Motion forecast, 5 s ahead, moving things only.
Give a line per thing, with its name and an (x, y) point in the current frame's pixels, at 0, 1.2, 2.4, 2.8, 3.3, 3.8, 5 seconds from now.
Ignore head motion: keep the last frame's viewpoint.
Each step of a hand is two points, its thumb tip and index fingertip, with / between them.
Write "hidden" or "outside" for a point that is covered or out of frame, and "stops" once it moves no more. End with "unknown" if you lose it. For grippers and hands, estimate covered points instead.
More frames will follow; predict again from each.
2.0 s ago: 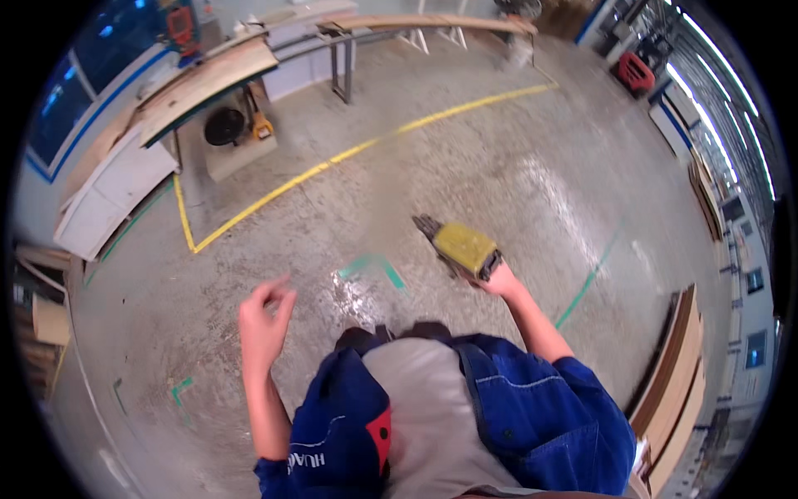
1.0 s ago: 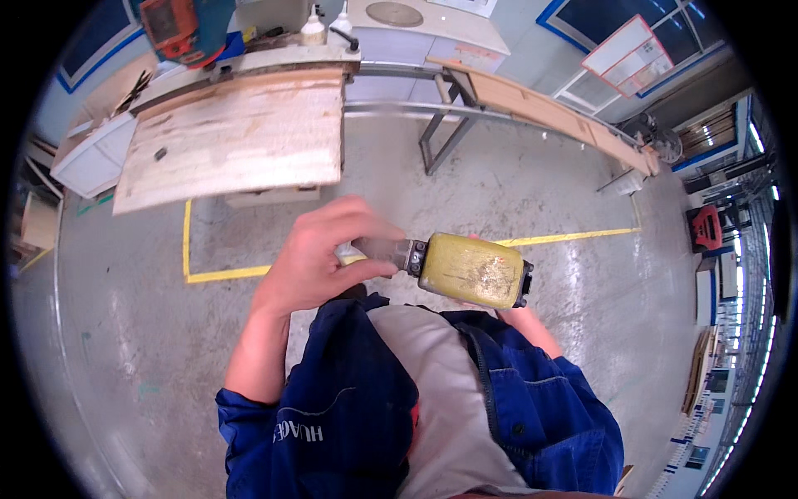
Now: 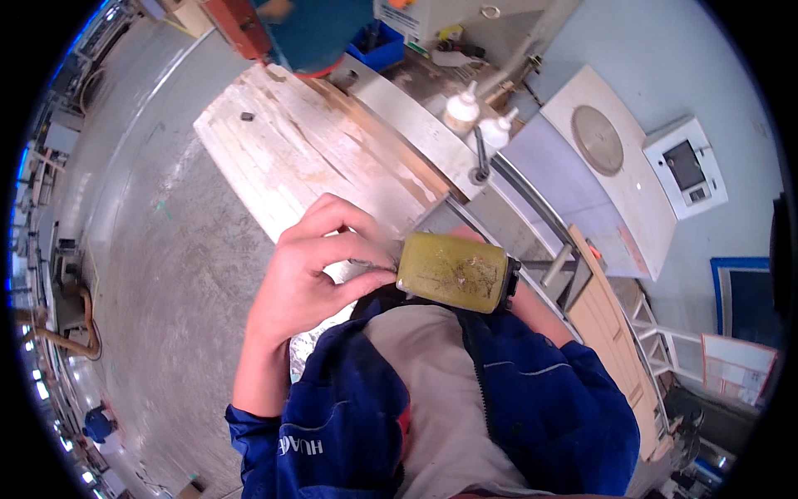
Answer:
yellow pneumatic nail gun: (446, 271) (455, 207) (464, 215) (414, 219) (343, 196) (306, 126) (322, 77)
left hand: (383, 280)/(382, 261) (371, 93)/(362, 72) (402, 125)/(403, 115) (294, 336)/(299, 341) (281, 415)/(285, 416) (209, 317)/(215, 322) (213, 53)/(218, 52)
right hand: (423, 277)/(413, 265) (475, 208)/(453, 210) (474, 220)/(441, 204) (403, 242)/(395, 231) (331, 216)/(332, 217) (294, 146)/(304, 142) (309, 83)/(318, 88)

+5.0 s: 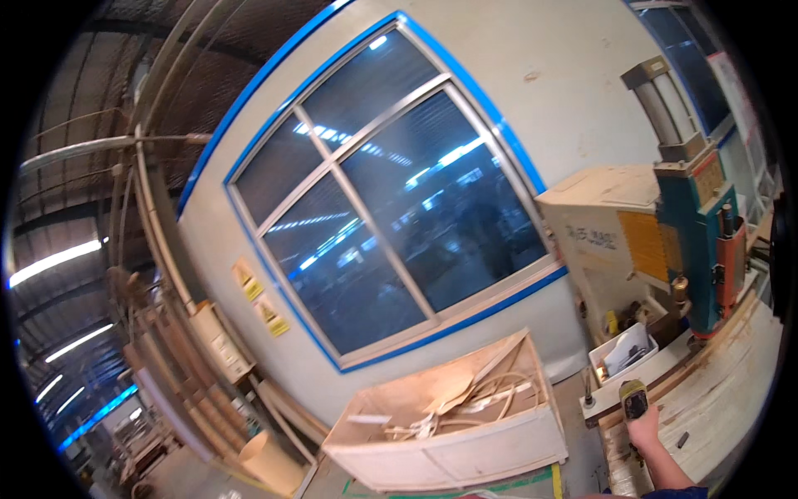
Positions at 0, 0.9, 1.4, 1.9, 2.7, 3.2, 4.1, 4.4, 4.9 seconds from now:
yellow pneumatic nail gun: (633, 399) (669, 446) (656, 458) (618, 469) (624, 491) (615, 460) (621, 491) (619, 489) (616, 495)
metal hex key: hidden hidden hidden hidden hidden (637, 349) (647, 411) (654, 413) (663, 390)
white sheet of paper: (627, 348) (627, 348) (627, 348) (637, 332) (614, 337) (628, 334) stops
left hand: outside (499, 466)/(500, 471) (603, 362)/(606, 359) (636, 351)/(638, 349) (633, 348)/(632, 347) (638, 349)/(639, 343) (659, 395)/(658, 398) (659, 407)/(660, 406) (665, 389)/(668, 387)
right hand: (628, 416)/(637, 412) (648, 457)/(647, 459) (631, 466)/(638, 464) (607, 467)/(619, 460) (610, 480)/(623, 474) (603, 457)/(622, 451) (619, 482)/(623, 482) stops

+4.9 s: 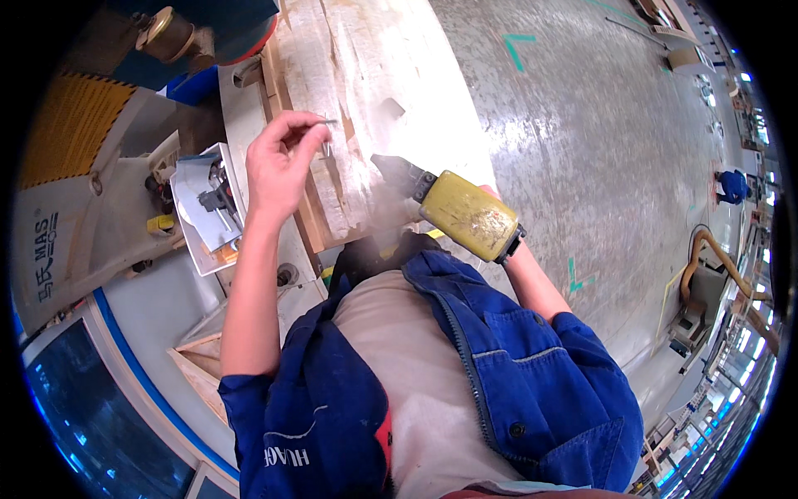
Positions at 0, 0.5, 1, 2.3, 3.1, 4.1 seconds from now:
yellow pneumatic nail gun: (463, 212) (456, 213) (451, 212) (458, 208) (475, 189) (466, 192)
metal hex key: (325, 135) (374, 165) (366, 150) (431, 192) (429, 171) (420, 167)
left hand: (325, 132)/(323, 125) (369, 168)/(368, 161) (358, 159)/(354, 152) (413, 195)/(428, 167) (429, 142)/(455, 137) (417, 154)/(451, 128)
right hand: (443, 217)/(443, 210) (440, 226)/(437, 211) (439, 234)/(433, 209) (444, 223)/(431, 199) (447, 218)/(438, 192) (445, 213)/(433, 184)

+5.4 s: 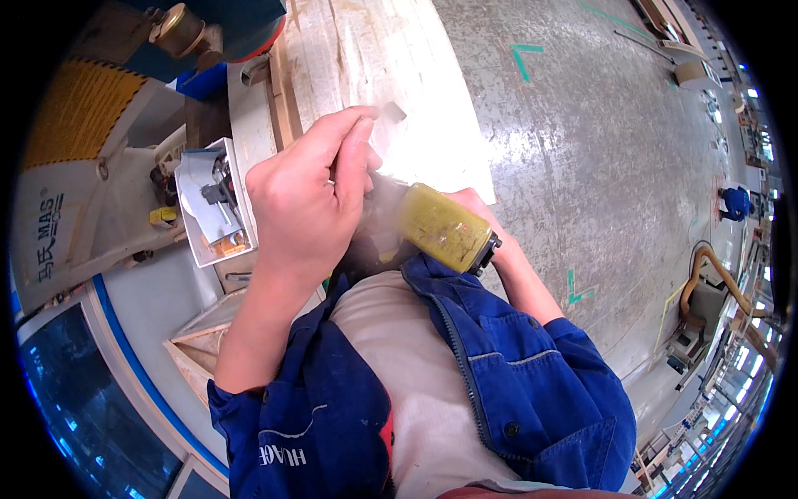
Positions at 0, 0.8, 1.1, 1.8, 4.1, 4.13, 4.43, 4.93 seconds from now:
yellow pneumatic nail gun: (436, 225) (449, 220) (454, 209) (457, 207) (421, 241) (420, 241) (404, 225) (426, 176)
metal hex key: (372, 168) (435, 159) (424, 180) (418, 122) (385, 224) (384, 224) (370, 198) (385, 149)
left hand: (359, 134)/(367, 119) (435, 163)/(465, 154) (434, 166)/(457, 162) (410, 111)/(439, 131) (382, 228)/(369, 241) (382, 227)/(367, 240) (364, 206)/(344, 213) (386, 155)/(361, 170)
right hand: (428, 249)/(414, 207) (433, 235)/(420, 204) (439, 226)/(423, 197) (439, 227)/(428, 205) (418, 258)/(407, 217) (416, 257)/(406, 216) (404, 247)/(400, 204) (421, 203)/(425, 183)

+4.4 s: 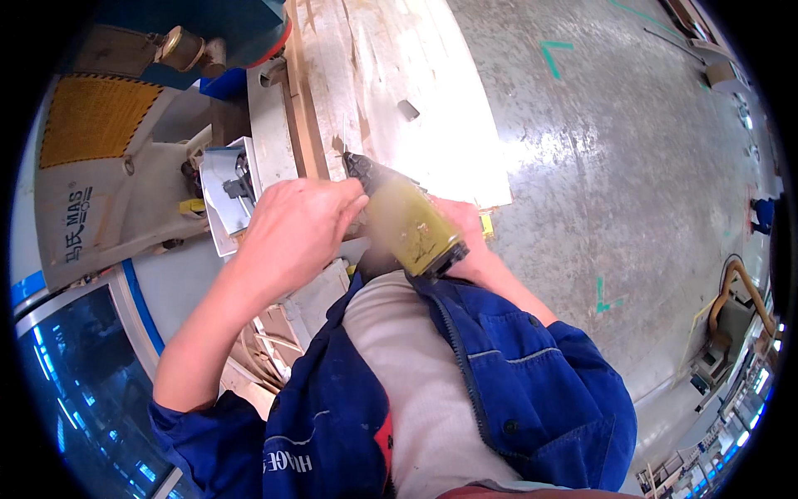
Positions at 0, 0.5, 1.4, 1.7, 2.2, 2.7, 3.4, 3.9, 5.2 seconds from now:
yellow pneumatic nail gun: (408, 222) (431, 173) (430, 192) (435, 190) (434, 195) (427, 201) (426, 203) (455, 176) (436, 190)
metal hex key: (365, 195) (380, 147) (360, 173) (376, 170) (379, 168) (382, 165) (383, 166) (238, 33) (342, 144)
left hand: (358, 203)/(341, 209) (381, 152)/(357, 168) (354, 170)/(348, 180) (374, 165)/(361, 176) (383, 159)/(366, 171) (381, 162)/(355, 168) (379, 168)/(355, 162) (224, 49)/(252, 66) (340, 131)/(343, 130)
right hand: (408, 245)/(403, 201) (426, 201)/(430, 181) (429, 214)/(435, 188) (431, 215)/(434, 189) (424, 218)/(425, 189) (422, 232)/(409, 186) (427, 231)/(407, 152) (447, 208)/(437, 185) (429, 225)/(424, 151)

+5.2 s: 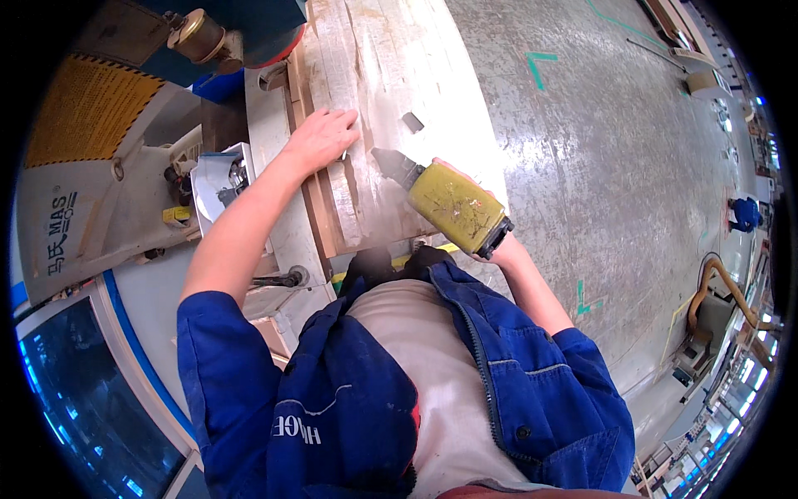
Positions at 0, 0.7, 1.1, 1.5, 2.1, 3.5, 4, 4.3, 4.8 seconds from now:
yellow pneumatic nail gun: (449, 205) (443, 206) (442, 205) (441, 205) (443, 204) (432, 213) (439, 200) stops
metal hex key: (343, 153) (361, 151) (374, 154) (373, 153) (378, 159) (367, 166) (373, 162) stops
left hand: (341, 140)/(344, 140) (337, 154)/(348, 140) (357, 170)/(371, 156) (366, 166)/(370, 156) (371, 162)/(366, 155) (361, 168)/(367, 156) (369, 161)/(373, 152) stops

